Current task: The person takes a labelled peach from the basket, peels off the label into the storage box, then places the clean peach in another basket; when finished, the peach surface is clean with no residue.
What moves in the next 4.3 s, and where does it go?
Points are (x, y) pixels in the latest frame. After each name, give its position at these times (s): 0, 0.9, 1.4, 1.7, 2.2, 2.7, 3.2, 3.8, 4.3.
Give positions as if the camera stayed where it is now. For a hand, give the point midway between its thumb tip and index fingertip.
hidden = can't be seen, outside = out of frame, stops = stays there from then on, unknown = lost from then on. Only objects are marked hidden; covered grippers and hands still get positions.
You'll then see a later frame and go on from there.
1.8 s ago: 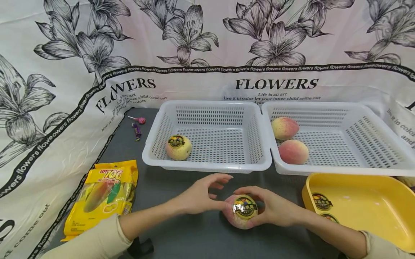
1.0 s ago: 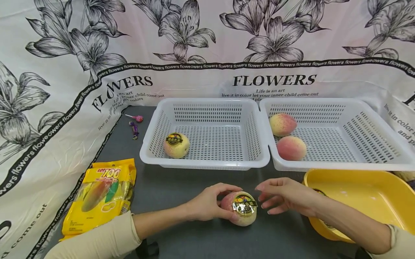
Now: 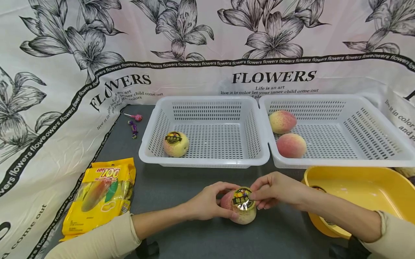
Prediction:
pale yellow-pink peach: (239, 206) (238, 207) (238, 206) (238, 207) (238, 207) (238, 207) (238, 207) (238, 207) (243, 195)
round black and gold label: (244, 199) (337, 188) (342, 192) (345, 195) stops
left hand: (242, 201) (241, 201) (240, 201) (240, 201) (240, 201) (241, 201) (217, 150) (148, 132) (151, 139)
right hand: (253, 194) (342, 186) unknown

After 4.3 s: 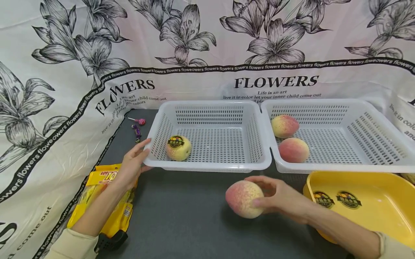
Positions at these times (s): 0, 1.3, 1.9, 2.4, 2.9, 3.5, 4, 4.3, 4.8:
pale yellow-pink peach: (244, 199) (312, 115) (317, 129) stops
speckled pink-yellow peach: (178, 149) (178, 149) (178, 149) (178, 149) (178, 149) (178, 149) (178, 148) (178, 149) (183, 124)
round black and gold label: (176, 142) (176, 142) (176, 142) (176, 142) (176, 142) (176, 142) (176, 142) (176, 144) (185, 117)
right hand: (251, 188) (318, 110) (325, 120) (331, 65) (251, 73) (195, 126) (180, 142) (178, 146) (186, 121)

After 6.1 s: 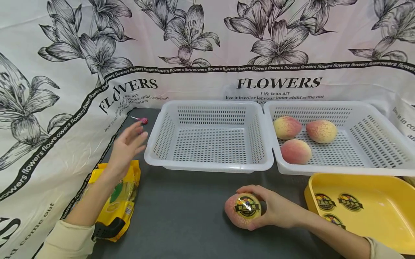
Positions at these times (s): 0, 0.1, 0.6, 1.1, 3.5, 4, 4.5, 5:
round black and gold label: (247, 206) (247, 207) (248, 208) (249, 209) hidden hidden (358, 226) (358, 226)
left hand: (148, 127) (144, 115) (225, 155) (242, 199) (246, 205) stops

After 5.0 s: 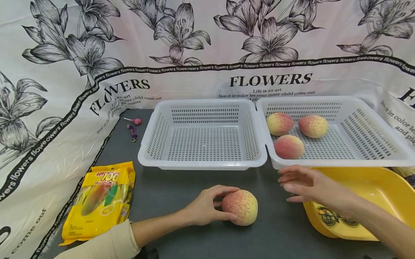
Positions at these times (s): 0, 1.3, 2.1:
left hand: (240, 202) (160, 121) (152, 144)
right hand: (285, 179) (243, 199) (244, 197)

